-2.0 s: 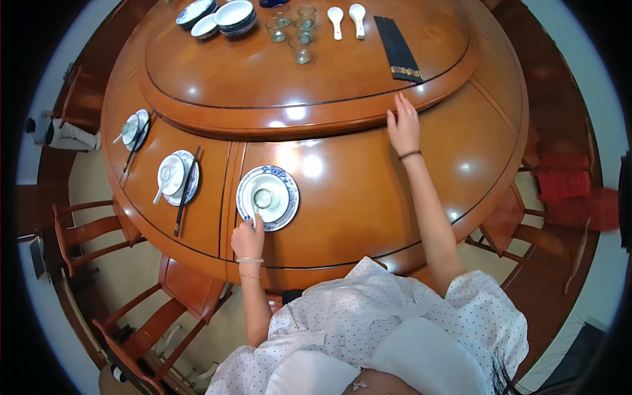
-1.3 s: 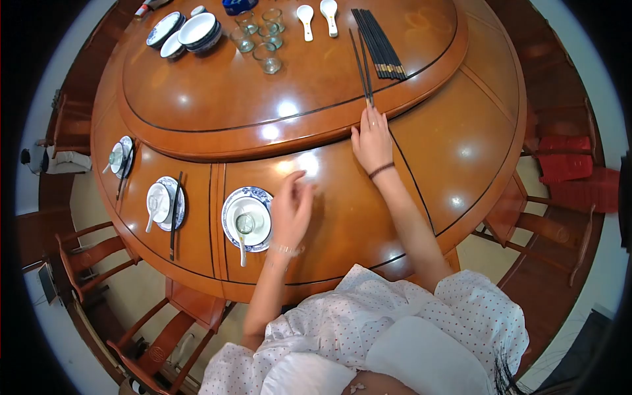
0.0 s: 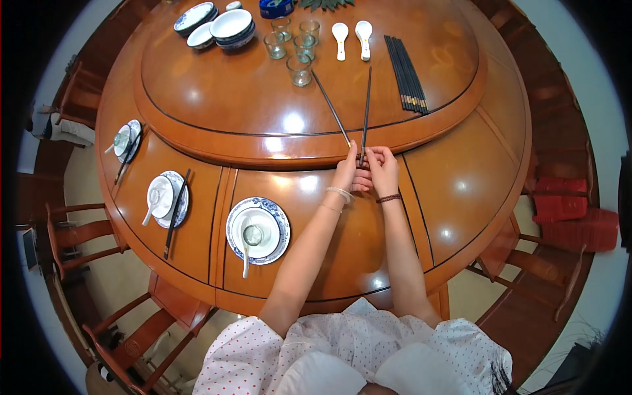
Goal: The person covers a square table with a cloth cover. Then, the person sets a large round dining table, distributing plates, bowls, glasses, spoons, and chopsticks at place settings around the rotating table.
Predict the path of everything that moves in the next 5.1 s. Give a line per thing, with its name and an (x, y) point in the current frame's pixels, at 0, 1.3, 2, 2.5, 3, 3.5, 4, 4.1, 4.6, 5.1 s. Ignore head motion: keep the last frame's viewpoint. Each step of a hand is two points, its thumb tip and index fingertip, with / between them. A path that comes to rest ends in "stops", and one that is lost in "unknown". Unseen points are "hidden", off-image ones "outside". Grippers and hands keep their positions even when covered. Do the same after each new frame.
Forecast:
pair of black chopsticks: (351, 114) (282, 241) (283, 235) stops
round wooden turntable: (308, 67) (308, 67) (308, 67) (266, 45) (286, 55) (302, 63) (345, 63) stops
blue-patterned plate: (195, 16) (195, 16) (195, 16) (195, 16) (195, 16) (195, 16) (195, 16) (195, 16) (208, 39) (198, 36)
white bowl with blue rim: (200, 36) (200, 36) (200, 36) (200, 36) (200, 36) (200, 36) (200, 36) (200, 36) (240, 45) (240, 58)
left hand: (353, 143)/(370, 167) (283, 294)/(292, 301) (269, 283)/(282, 287) (200, 294)/(201, 307) (171, 167)/(181, 166) (222, 127)/(224, 129) (201, 60)/(203, 65) (197, 52)/(202, 58) (198, 44)/(201, 46) (190, 48)/(190, 46)
right hand: (368, 151)/(369, 149) (279, 261)/(282, 262) (279, 256)/(286, 260) (327, 129)/(357, 125) unknown

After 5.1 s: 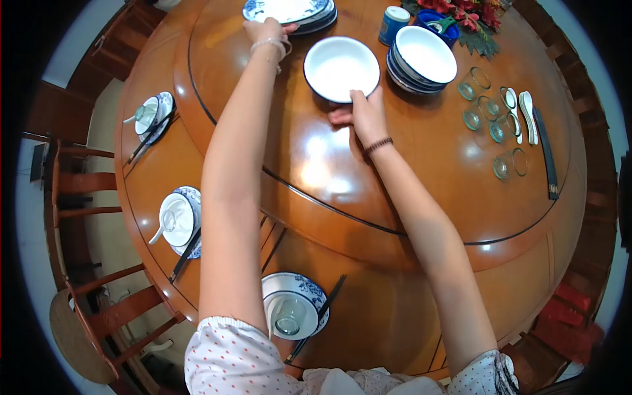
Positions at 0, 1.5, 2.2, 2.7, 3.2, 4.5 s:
blue-patterned plate: (284, 8) (424, 349) (428, 342) stops
white bowl with blue rim: (342, 70) (427, 352) stops
small clear glass: (510, 165) (510, 165) (510, 165) (510, 165) (503, 166) (436, 359)
white ceramic spoon: (512, 109) (512, 109) (512, 109) (512, 109) (512, 109) (455, 363)
left hand: (267, 22)/(268, 19) (407, 360)/(396, 352) (398, 379)/(382, 375) (508, 241)/(506, 218) (511, 184)/(501, 162) (435, 366)/(451, 356)
right hand: (353, 92)/(358, 89) (434, 350)/(438, 333) (493, 307)/(502, 294) (501, 275)/(513, 256) (527, 173)/(532, 167) (457, 379)/(452, 382)

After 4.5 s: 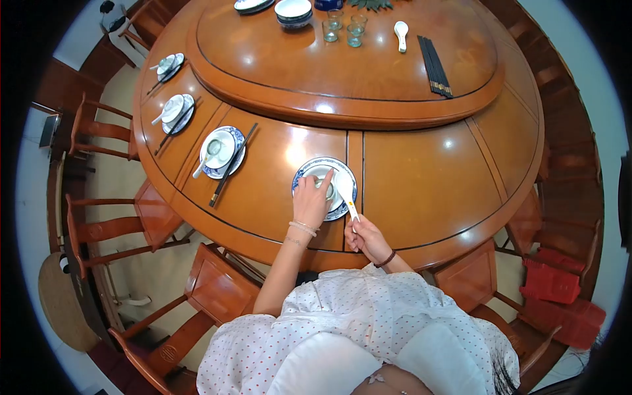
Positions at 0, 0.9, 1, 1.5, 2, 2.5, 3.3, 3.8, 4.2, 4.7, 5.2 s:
round wooden turntable: (346, 41) (346, 41) (346, 41) (358, 52) (372, 54) (361, 47) stops
white ceramic spoon: (347, 195) (306, 189) (307, 194) (309, 206) stops
pair of black chopsticks: hidden hidden hidden hidden hidden (414, 68) (403, 98) (363, 185) (354, 198) stops
left hand: (328, 201)/(331, 172) (308, 207)/(302, 215) (310, 208)/(302, 216) (309, 190)/(297, 194) (407, 156)/(401, 154) (397, 161)/(398, 164) (391, 135)/(399, 142) (346, 239)/(353, 240) (345, 243)/(353, 244) (341, 240)/(349, 242) (340, 240)/(347, 244)
right hand: (355, 219)/(351, 225) (366, 182)/(365, 177) (393, 155)/(394, 143) (396, 126)/(402, 109) (399, 118)/(404, 97) (399, 109)/(408, 95) (403, 142)/(398, 139) (354, 213)/(352, 219) (348, 216)/(350, 223) stops

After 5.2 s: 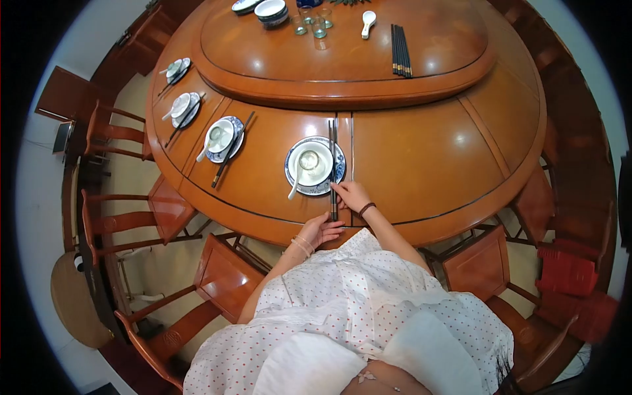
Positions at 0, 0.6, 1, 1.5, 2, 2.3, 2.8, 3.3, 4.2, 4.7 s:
round wooden turntable: (344, 32) (344, 32) (344, 32) (344, 32) (344, 32) (344, 32) (306, 29) (309, 29) (357, 32) (375, 45)
pair of black chopsticks: (333, 170) (334, 170) (331, 169) (323, 166) (320, 165) (314, 163) (313, 155) (313, 155) hidden hidden
left hand: (327, 211)/(335, 216) (329, 204)/(338, 208) (324, 203)/(333, 210) (321, 199)/(331, 209) (323, 205)/(329, 215) (316, 211)/(322, 218) (243, 198)/(237, 214) (224, 162)/(225, 173) (367, 135)/(351, 126) (365, 61)/(366, 68)
right hand: (332, 184)/(337, 196) (332, 182)/(337, 196) (331, 181)/(335, 195) (330, 181)/(335, 195) (330, 179)/(334, 193) (339, 169)/(340, 187) (373, 85)/(380, 97) (383, 88)/(394, 103) (441, 81)/(459, 83) (382, 62)/(380, 62)

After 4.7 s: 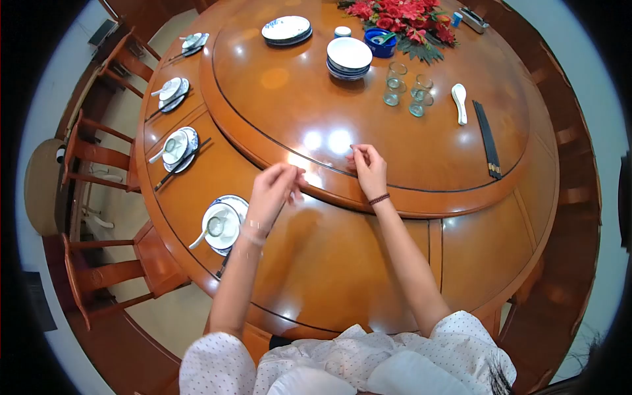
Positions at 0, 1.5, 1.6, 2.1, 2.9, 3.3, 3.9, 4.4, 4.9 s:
round wooden turntable: (367, 99) (367, 99) (367, 99) (367, 99) (367, 99) (367, 99) (350, 129) (371, 106) (391, 117)
blue-patterned plate: (286, 28) (305, 54) (318, 81) (329, 282) (325, 272) stops
white bowl with blue rim: (350, 52) (440, 104) (452, 144) (376, 296) (328, 274) stops
left hand: (292, 164)/(298, 169) (297, 63)/(295, 58) (299, 97)/(293, 88) (313, 290)/(301, 275) (311, 286)/(298, 273) (305, 292)/(291, 279) (261, 300)/(254, 292) (248, 290)/(238, 282) (372, 195)/(366, 177)
right hand: (357, 150)/(356, 148) (453, 117)/(455, 113) (464, 157)/(466, 151) (388, 293)/(392, 279) (342, 278)/(352, 264) (410, 230)/(417, 209) (392, 216)/(399, 194) (340, 197)/(350, 183) (418, 175)/(424, 172)

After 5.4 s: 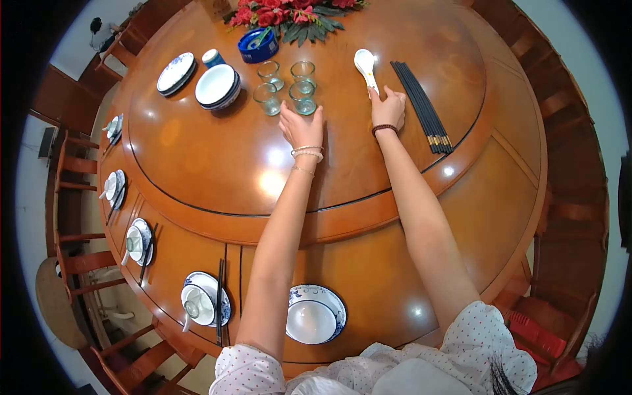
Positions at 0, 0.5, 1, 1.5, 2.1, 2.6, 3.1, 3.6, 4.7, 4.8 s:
small clear glass: (303, 98) (295, 106) (321, 342) (316, 334) (313, 327) (313, 327) (313, 327) hidden hidden hidden
white ceramic spoon: (366, 68) (354, 71) (372, 265) (358, 345) (309, 355) (305, 343) (306, 351) hidden hidden hidden
pair of black chopsticks: hidden hidden hidden hidden hidden hidden (399, 138) (394, 181) (373, 186) (372, 186)
left hand: (320, 108)/(283, 100) (316, 112)/(287, 101) (326, 353)/(309, 335) (317, 344)/(315, 328) (306, 358)/(308, 356) (309, 348)/(306, 350) (298, 349)/(291, 351) (382, 244)/(389, 247) (345, 218)/(374, 231) (350, 217)/(374, 231)
right hand: (371, 90)/(387, 88) (365, 93)/(368, 95) (392, 304)/(385, 301) (376, 369)/(368, 365) (314, 368)/(309, 364) (390, 261)/(395, 245) (375, 208)/(397, 183) (390, 228)/(395, 216) (369, 210)/(379, 193) (365, 208)/(378, 191)

